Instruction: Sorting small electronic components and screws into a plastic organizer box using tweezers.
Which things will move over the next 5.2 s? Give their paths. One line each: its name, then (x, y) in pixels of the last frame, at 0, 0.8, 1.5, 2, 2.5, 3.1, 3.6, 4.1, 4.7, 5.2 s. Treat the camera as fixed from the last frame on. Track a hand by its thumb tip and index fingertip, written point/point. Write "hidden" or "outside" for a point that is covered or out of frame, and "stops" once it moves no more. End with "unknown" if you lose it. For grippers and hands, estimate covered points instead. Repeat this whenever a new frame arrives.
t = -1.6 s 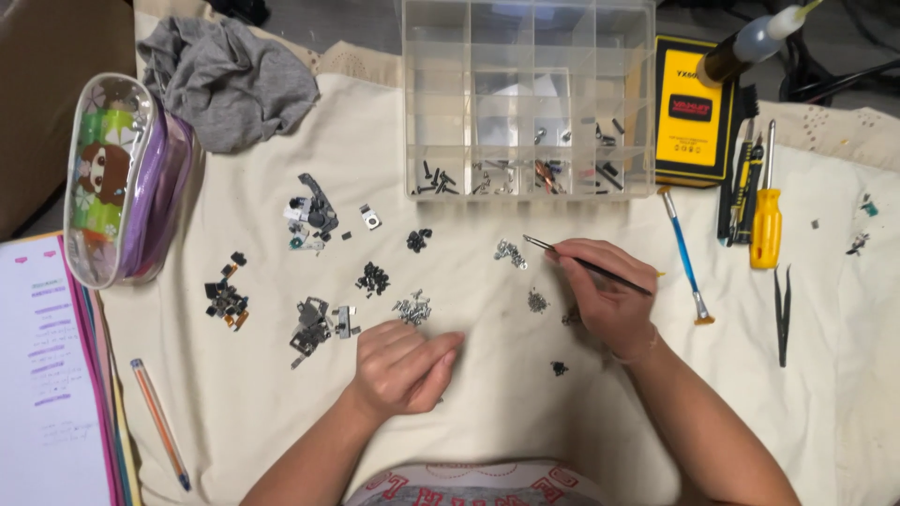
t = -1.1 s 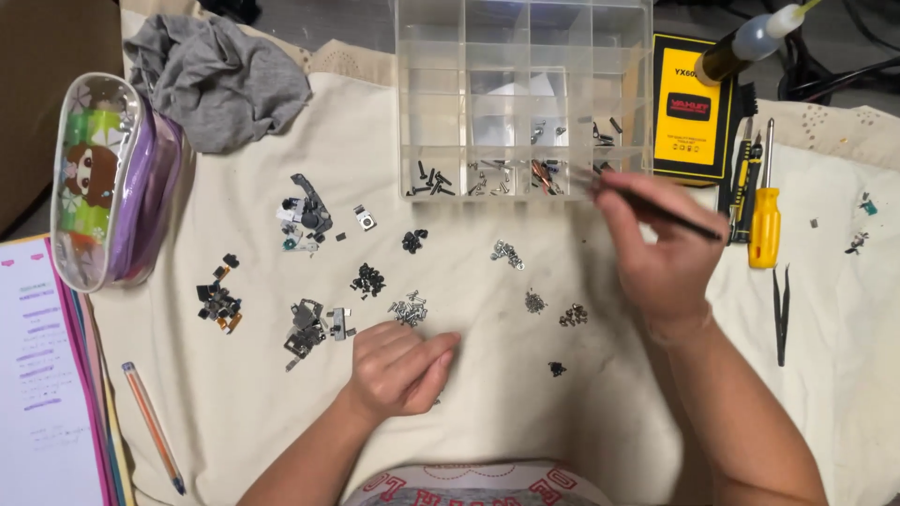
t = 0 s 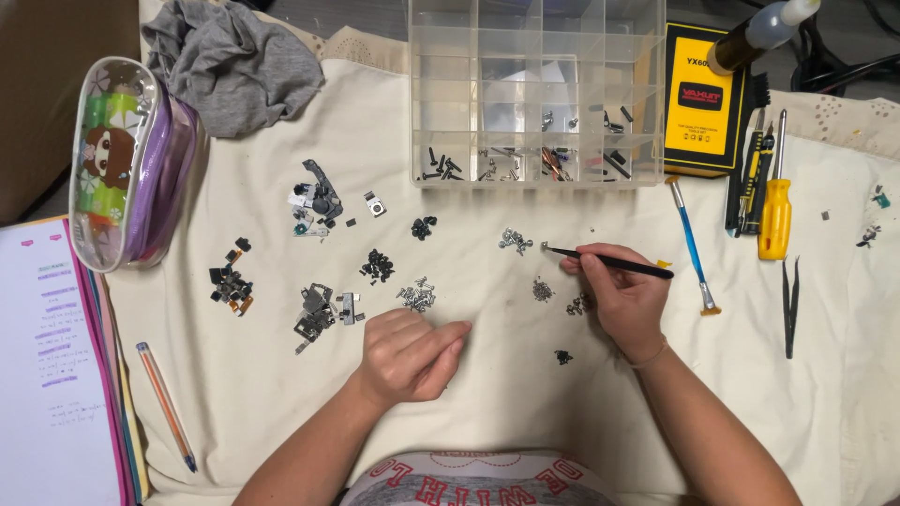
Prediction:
black tweezers: (612, 261) (619, 248) (594, 252) (638, 127) (581, 258) (576, 249) (660, 178) (588, 261) (573, 256) (647, 145)
left hand: (455, 340)/(471, 327) (456, 343)/(469, 334) (458, 344)/(471, 333) (451, 345)/(458, 338) (449, 348)/(460, 339) (450, 350)/(459, 342) (439, 345)/(449, 334) (436, 346)/(448, 337) (437, 351)/(454, 337) (436, 345)/(446, 336)
right hand: (581, 254)/(574, 253) (588, 244)/(590, 231) (566, 248)/(562, 244) (605, 127)/(599, 117) (556, 260)/(553, 247) (552, 247)/(546, 244) (630, 165)/(624, 158) (562, 258)/(557, 248) (546, 253)/(540, 248) (615, 132)/(612, 126)

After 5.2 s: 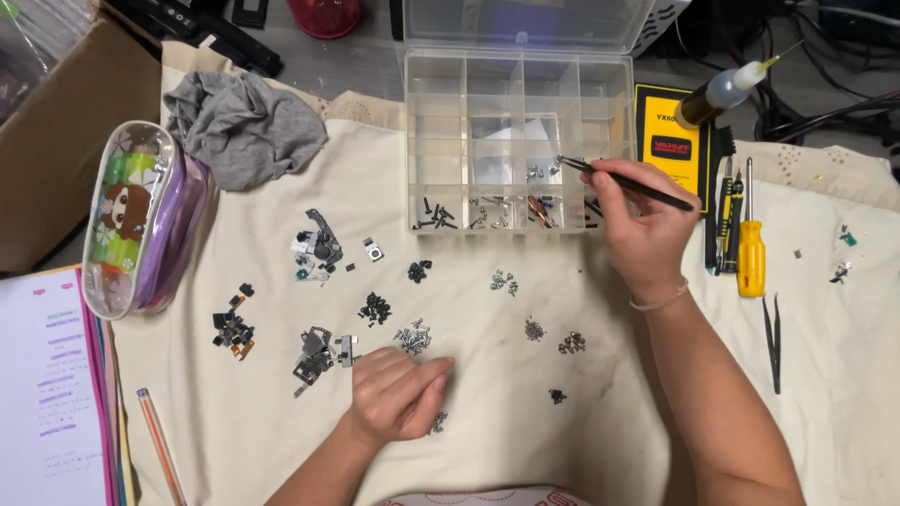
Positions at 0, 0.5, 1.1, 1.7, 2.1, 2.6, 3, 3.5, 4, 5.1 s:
black tweezers: (627, 183) (588, 300) (574, 288) (575, 278) (639, 253) (651, 148) (628, 263) (576, 278) (603, 269) (573, 278)
left hand: (437, 373)/(447, 364) (445, 376)/(457, 366) (451, 375)/(466, 361) (453, 376)/(468, 362) (452, 375)/(467, 362) (448, 374)/(457, 365) (448, 370)/(459, 361) (448, 368)/(463, 356) (448, 367)/(463, 356) (350, 335)/(366, 316)
right hand: (599, 172)/(595, 167) (562, 296)/(557, 291) (548, 286)/(542, 281) (549, 275)/(544, 272) (597, 240)/(594, 236) (615, 137)/(608, 138) (592, 253)/(589, 244) (551, 277)/(547, 271) (569, 262)/(568, 262) (546, 271)/(544, 270)

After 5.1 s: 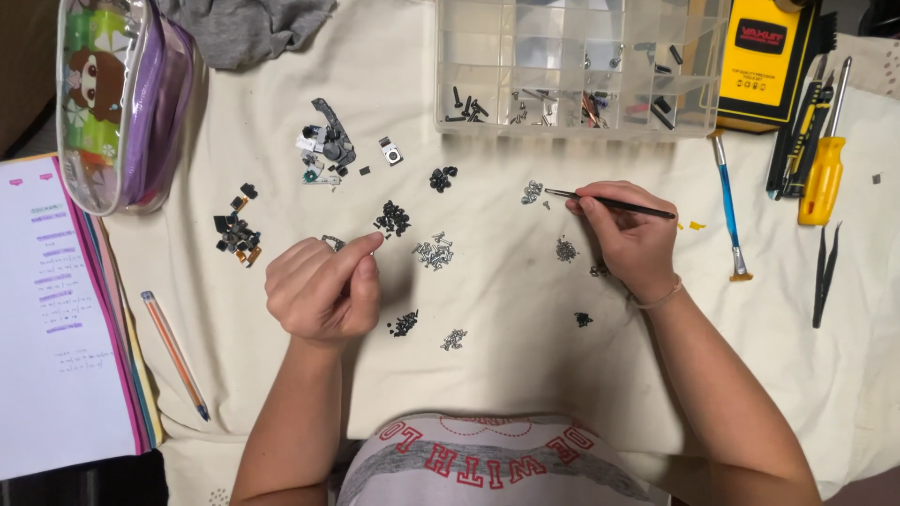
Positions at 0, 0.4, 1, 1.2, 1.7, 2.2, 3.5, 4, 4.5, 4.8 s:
black tweezers: (613, 204) (605, 242) (483, 329) (485, 330) (484, 322) (500, 308) (643, 229) (632, 218) (728, 141) (678, 185)
left hand: (364, 256)/(382, 235) (298, 238)/(316, 221) (312, 221)/(330, 206) (320, 219)/(339, 207) (321, 227)/(341, 211) (395, 318)/(409, 296) (398, 231)/(406, 223) (392, 234)/(398, 226) (391, 232)/(394, 230) (396, 230)/(406, 225)
right hand: (582, 195)/(580, 193) (574, 231)/(570, 233) (455, 329)/(450, 321) (458, 333)/(454, 323) (459, 324)/(455, 316) (474, 307)/(467, 305) (610, 218)/(611, 212) (599, 204)/(598, 202) (682, 122)/(686, 107) (650, 167)/(656, 155)

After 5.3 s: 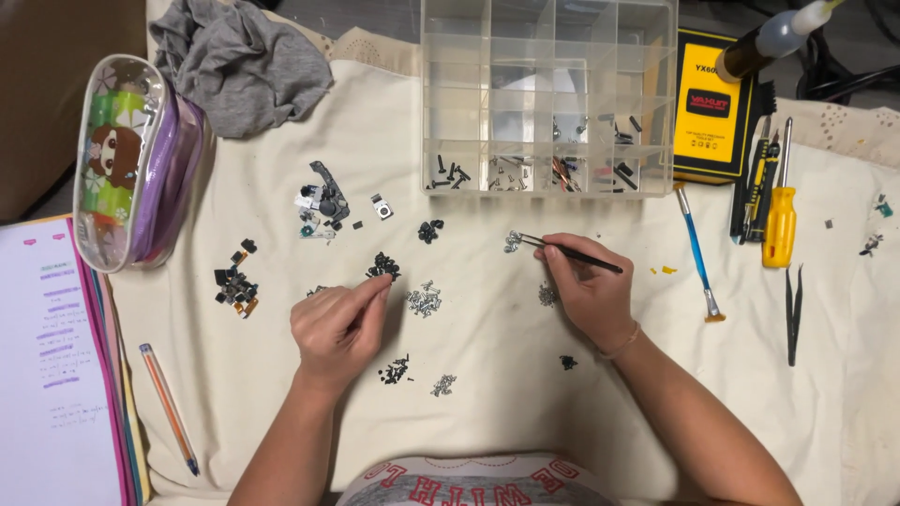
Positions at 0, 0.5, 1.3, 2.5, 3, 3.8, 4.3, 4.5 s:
black tweezers: (574, 254) (679, 185) (566, 250) (737, 304) (704, 211) (573, 247) (639, 244) (672, 155)
left hand: (381, 283)/(390, 277) (378, 292)/(381, 289) (376, 292)/(387, 285) (367, 290)/(372, 290) (383, 295)/(389, 293) (393, 298)/(407, 290) (388, 302)/(392, 297) (385, 305)/(389, 298)
right hand: (549, 248)/(543, 243) (646, 171)/(637, 166) (541, 251)/(537, 242) (708, 295)/(711, 286) (658, 191)/(663, 186) (567, 242)/(547, 240) (630, 230)/(606, 221) (660, 139)/(631, 136)

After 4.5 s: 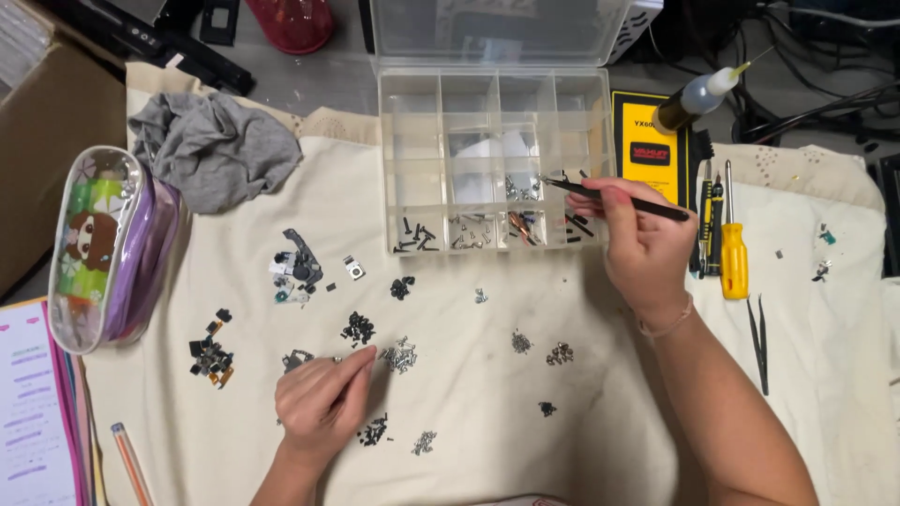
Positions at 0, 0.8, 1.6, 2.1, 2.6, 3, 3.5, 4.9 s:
black tweezers: (622, 201) (542, 295) (553, 303) (623, 274) (548, 298) stops
left hand: (366, 357)/(369, 350) (366, 349)/(381, 340) (367, 352)/(371, 347) (369, 350)/(372, 345) (371, 345)/(383, 336) (372, 342)/(382, 334) (368, 342)/(378, 336) (371, 349)/(382, 343)
right hand: (608, 187)/(584, 185) (520, 292)/(513, 287) (529, 295)/(524, 294) (579, 251)/(575, 242) (528, 294)/(522, 291) stops

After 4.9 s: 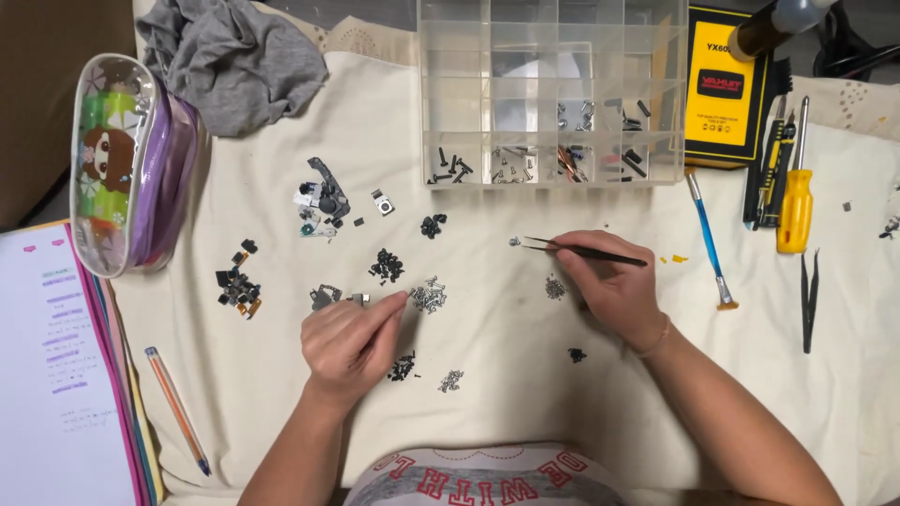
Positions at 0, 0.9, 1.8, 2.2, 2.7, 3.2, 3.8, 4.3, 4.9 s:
black tweezers: (586, 252) (689, 139) (572, 255) (717, 161) (663, 249) (448, 367) (438, 376) (390, 311) (387, 309)
tiny silver screw: hidden (510, 248) (511, 247) (619, 127) hidden hidden hidden hidden hidden
left hand: (395, 301)/(407, 295) (389, 303)/(391, 300) (390, 307)/(401, 299) (384, 306)/(391, 303) (227, 322)/(226, 315) (353, 395)/(352, 374) (440, 404)/(439, 391) (197, 257)/(215, 253) (250, 251)/(260, 257)
right hand: (559, 249)/(556, 243) (650, 126)/(646, 124) (545, 254)/(540, 250) (675, 141)/(674, 137) (626, 228)/(629, 221) (436, 426)/(440, 338) (433, 391)/(452, 357) (410, 313)/(414, 322) (403, 306)/(410, 319)

